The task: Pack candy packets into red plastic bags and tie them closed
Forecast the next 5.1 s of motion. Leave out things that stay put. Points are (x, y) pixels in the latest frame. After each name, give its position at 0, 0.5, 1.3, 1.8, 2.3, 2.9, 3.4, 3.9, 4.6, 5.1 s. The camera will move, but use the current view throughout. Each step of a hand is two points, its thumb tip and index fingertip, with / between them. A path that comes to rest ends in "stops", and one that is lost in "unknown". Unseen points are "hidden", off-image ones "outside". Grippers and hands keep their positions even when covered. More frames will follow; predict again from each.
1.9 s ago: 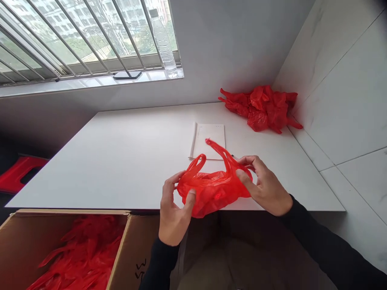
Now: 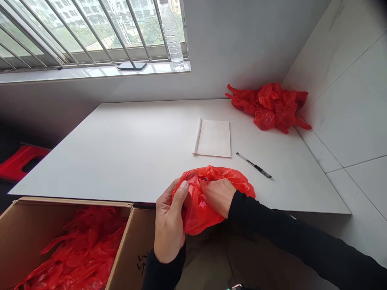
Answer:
red plastic bag with candy: (207, 200) (208, 196) (218, 193) (223, 196) (220, 198) (218, 195) (221, 195) (225, 186) (222, 201) (244, 245)
left hand: (187, 183)/(192, 178) (185, 184)/(185, 168) (201, 181)/(202, 165) (208, 182)/(209, 166) (208, 188)/(206, 169) (211, 187)/(207, 168) (206, 184)/(203, 168) (206, 190)/(187, 169) (134, 210)/(153, 201) (256, 252)/(246, 212)
right hand: (205, 193)/(207, 188) (221, 184)/(214, 182) (236, 179)/(230, 180) (242, 192)/(223, 184) (228, 190)/(222, 187) (227, 185)/(224, 177) (233, 203)/(222, 202) (261, 172)/(264, 146) (323, 158)/(319, 155) (258, 271)/(277, 286)

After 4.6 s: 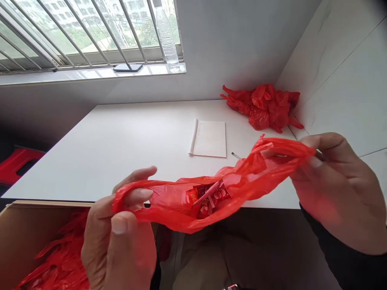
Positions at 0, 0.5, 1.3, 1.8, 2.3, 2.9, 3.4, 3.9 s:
red plastic bag with candy: (206, 200) (228, 242) (203, 241) (215, 241) (211, 232) (210, 185) (207, 187) (203, 192)
left hand: (121, 210)/(139, 202) (241, 249)/(234, 210) (205, 208)/(216, 209) (220, 238)/(225, 239) (217, 247)/(220, 206) (168, 192)/(180, 195) (190, 187)/(183, 173) (184, 184)/(184, 174)
right hand: (302, 157)/(299, 154) (238, 265)/(253, 278) (228, 239)/(222, 238) (221, 244)/(199, 210) (229, 196)/(228, 209) (253, 150)/(248, 157) (215, 183)/(210, 174) (218, 182)/(206, 182)

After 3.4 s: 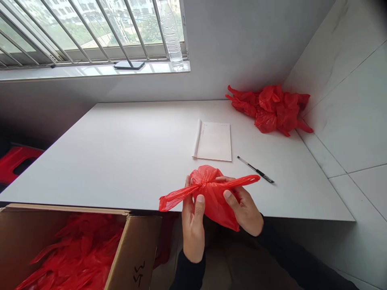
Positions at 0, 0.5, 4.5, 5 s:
red plastic bag with candy: hidden hidden (263, 94) (273, 81)
right hand: (225, 192)/(218, 181) (228, 191)/(214, 189) (260, 90)/(271, 82) (294, 56)/(287, 63)

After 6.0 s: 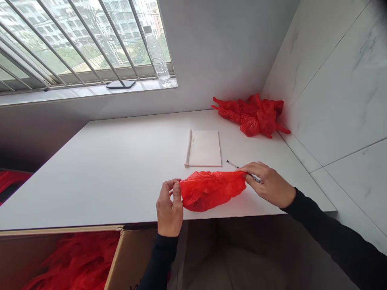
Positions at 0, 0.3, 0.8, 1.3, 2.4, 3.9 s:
red plastic bag with candy: (212, 190) (210, 194) (206, 190) (200, 195) (198, 199) (210, 200)
left hand: (181, 185)/(183, 183) (194, 188)/(194, 183) (178, 184)/(176, 181) (185, 202)/(181, 191) (172, 214)/(175, 211) (193, 212)/(187, 190)
right hand: (246, 176)/(236, 174) (226, 185)/(220, 179) (235, 176)/(234, 164) (215, 200)/(198, 197) (206, 186)/(211, 194) (226, 195)/(216, 186)

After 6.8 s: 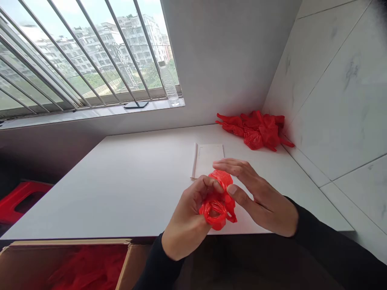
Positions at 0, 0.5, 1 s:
red plastic bag with candy: (219, 200) (227, 210) (220, 205)
left hand: (228, 207)/(221, 196) (210, 192)/(222, 180) (182, 204)/(190, 199)
right hand: (230, 189)/(215, 172) (219, 186)/(211, 189) (243, 185)/(234, 179)

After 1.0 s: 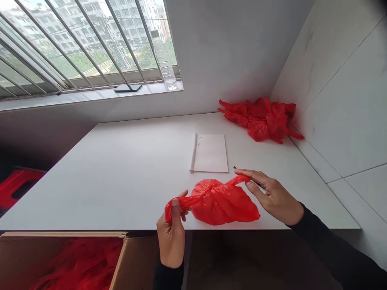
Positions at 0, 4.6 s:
right hand: (247, 182)/(236, 175) (231, 144)/(226, 143)

